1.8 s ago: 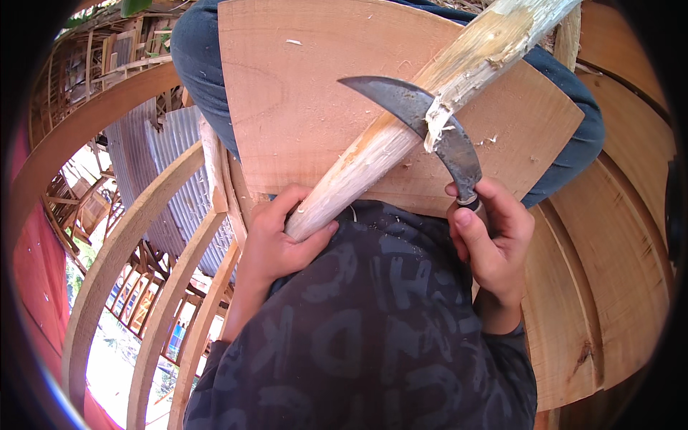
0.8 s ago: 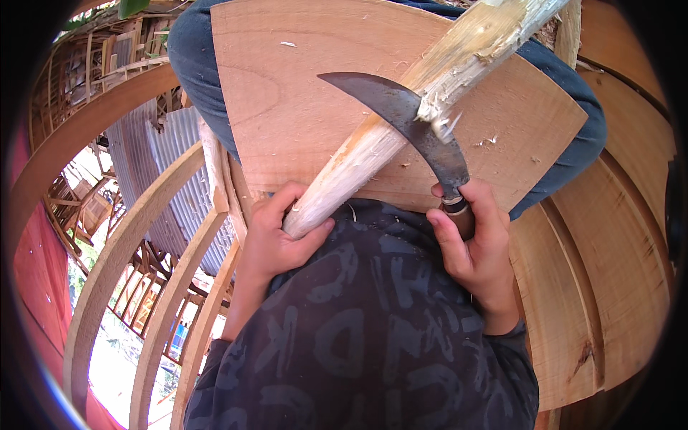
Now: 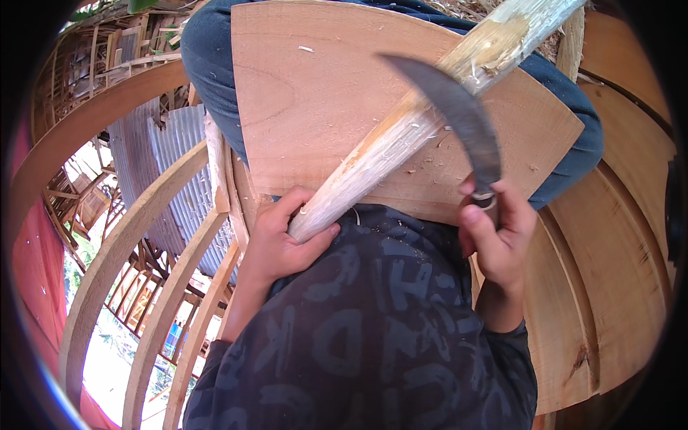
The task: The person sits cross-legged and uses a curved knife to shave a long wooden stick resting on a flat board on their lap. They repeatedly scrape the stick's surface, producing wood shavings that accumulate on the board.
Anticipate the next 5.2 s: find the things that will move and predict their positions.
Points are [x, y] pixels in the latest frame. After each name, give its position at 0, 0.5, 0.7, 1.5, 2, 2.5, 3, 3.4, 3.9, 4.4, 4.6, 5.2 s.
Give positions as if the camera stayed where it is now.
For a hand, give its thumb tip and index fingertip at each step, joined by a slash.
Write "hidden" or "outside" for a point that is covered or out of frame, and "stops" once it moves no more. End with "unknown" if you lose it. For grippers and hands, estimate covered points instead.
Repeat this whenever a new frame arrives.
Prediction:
curved knife: [473, 127] [464, 155] [453, 142] [407, 190] [442, 137] [440, 134] [437, 136] [384, 196] [436, 138] [430, 142] [398, 173] [441, 135]
long wooden stick: [462, 77] [459, 80] [457, 80] [456, 83] [465, 79] [469, 75] [466, 78] [476, 86] [470, 79] stops
right hand: [452, 222]/[452, 198] [477, 228]/[470, 208] [448, 228]/[447, 203] [450, 240]/[448, 206] [452, 215]/[442, 198] [429, 202]/[450, 178] [424, 201]/[450, 177] [424, 237]/[427, 208] [443, 223]/[433, 226] [416, 206]/[430, 197] [408, 239]/[410, 238] [416, 218]/[421, 209]

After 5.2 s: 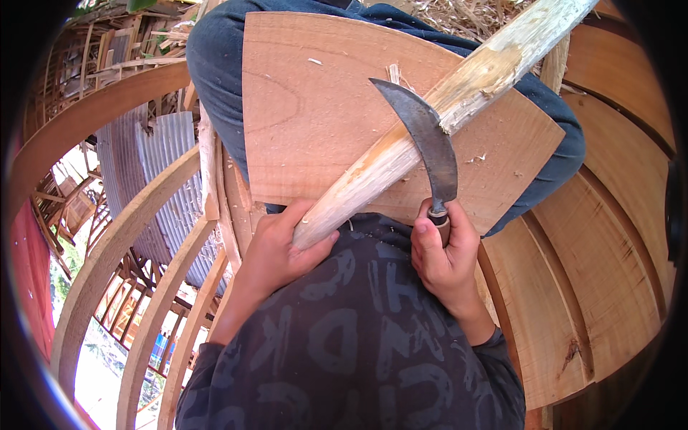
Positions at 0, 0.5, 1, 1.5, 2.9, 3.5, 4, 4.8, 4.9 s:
curved knife: [433, 145] [431, 152] [438, 143] [435, 147] [443, 138] [426, 161] [411, 175] [424, 171] [414, 173]
long wooden stick: [462, 95] [465, 92] [463, 88] [464, 92] hidden [464, 109] [456, 103] [465, 106] [464, 106]
right hand: [409, 223]/[414, 215] [407, 215]/[423, 211] [421, 221]/[416, 221] [408, 219]/[420, 210] [419, 214]/[435, 204] [407, 237]/[416, 226] [419, 239]/[427, 230] [422, 232]/[430, 230] [425, 237]/[425, 239]

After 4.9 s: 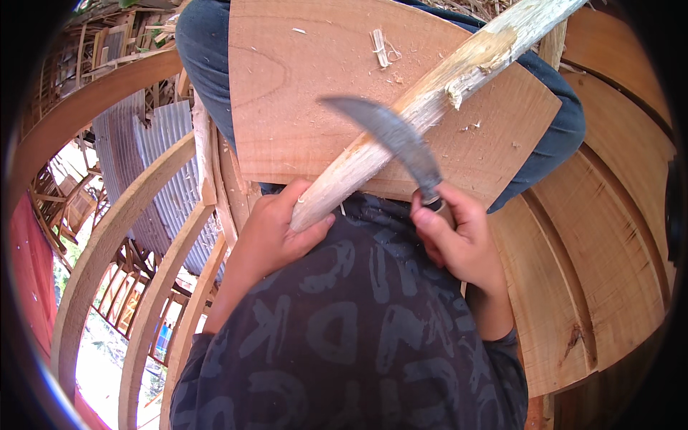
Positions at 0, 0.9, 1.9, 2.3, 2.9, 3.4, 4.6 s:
curved knife: [406, 144] [456, 116] [563, 108] [467, 113] [457, 116] [452, 113] [462, 112]
right hand: [419, 209]/[420, 213] [436, 196]/[438, 193] [494, 170]/[503, 177] [448, 192]/[454, 184] [452, 191]/[444, 199] [429, 193]/[437, 187] [432, 186]/[450, 173]

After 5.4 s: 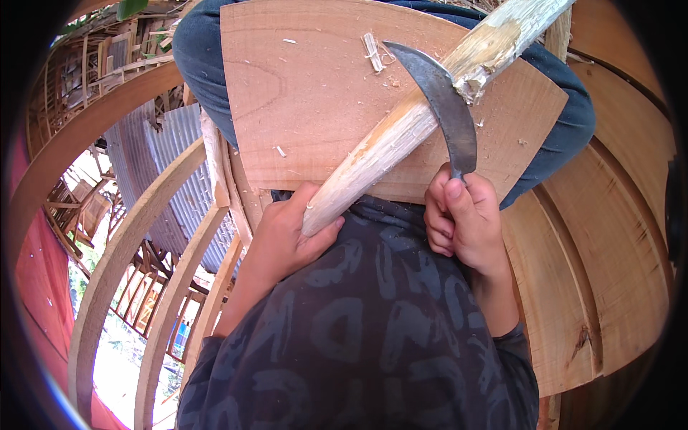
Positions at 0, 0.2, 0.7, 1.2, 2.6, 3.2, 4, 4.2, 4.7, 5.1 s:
curved knife: [454, 115] [450, 115] [419, 141] [449, 114] [450, 120] [463, 113] [468, 110] [472, 114] [469, 104] [393, 168]
right hand: [446, 183]/[442, 207] [427, 185]/[424, 199] [411, 210]/[415, 221] [416, 183]/[421, 191] [416, 210]/[412, 214] [422, 181]/[424, 185] [450, 176]/[444, 185] [443, 162]/[455, 165] [448, 190]/[442, 175] [442, 190]/[440, 179]

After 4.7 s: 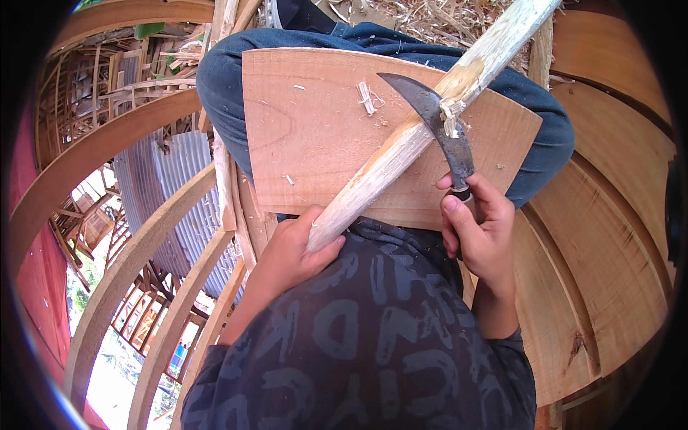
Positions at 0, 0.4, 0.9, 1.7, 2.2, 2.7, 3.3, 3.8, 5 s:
curved knife: [449, 135] [385, 195] [369, 229] [418, 174] [456, 130] [412, 181] [468, 51] [409, 61] [435, 141]
long wooden stick: [450, 97] [449, 102] [452, 100] [451, 95] [451, 96] [447, 93] [380, 123] [384, 101] [414, 77]
left hand: [342, 242]/[331, 222] [342, 241]/[330, 221] [341, 241]/[331, 218] [339, 246]/[332, 220] [339, 248]/[335, 218] [342, 252]/[338, 220] [354, 195]/[328, 171] [322, 257]/[328, 238] [368, 221]/[356, 214]
right hand: [432, 212]/[428, 200] [428, 212]/[426, 203] [415, 239]/[413, 229] [453, 209]/[456, 196] [451, 195]/[452, 186] [437, 213]/[445, 205] [440, 109]/[444, 100] [388, 131]/[419, 124] [431, 170]/[447, 180]

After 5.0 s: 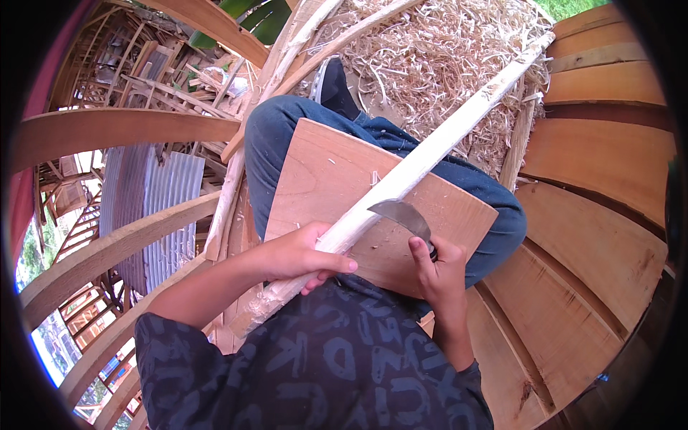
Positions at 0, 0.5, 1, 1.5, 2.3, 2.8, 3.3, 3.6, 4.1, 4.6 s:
curved knife: [413, 220] [451, 206] [379, 244] [399, 238] [391, 243] [483, 204] [513, 175] [483, 178] [510, 208] [487, 192]
long wooden stick: [409, 172] [408, 182] [404, 189] [401, 192] [401, 189] [395, 191] [397, 189] [404, 202] [400, 247] [418, 195]
flat wooden board: [371, 209] [371, 209] [371, 209] [371, 209] [371, 209] [371, 209] [379, 225] [376, 232] [391, 258] [386, 242]
left hand: [355, 268]/[345, 263] [349, 283]/[343, 270] [348, 281]/[345, 269] [349, 283]/[347, 269] [344, 284]/[341, 270] [339, 288]/[336, 272] [332, 294]/[330, 276] [333, 310]/[331, 289] [333, 344]/[328, 317] [337, 309]/[335, 287]
right hand: [406, 240]/[416, 251] [441, 224]/[452, 244] [377, 260]/[406, 270] [396, 253]/[426, 266] [397, 254]/[421, 270] [472, 222]/[480, 244] [471, 202]/[482, 199] [464, 228]/[479, 215] [486, 250]/[514, 253] [468, 238]/[488, 233]

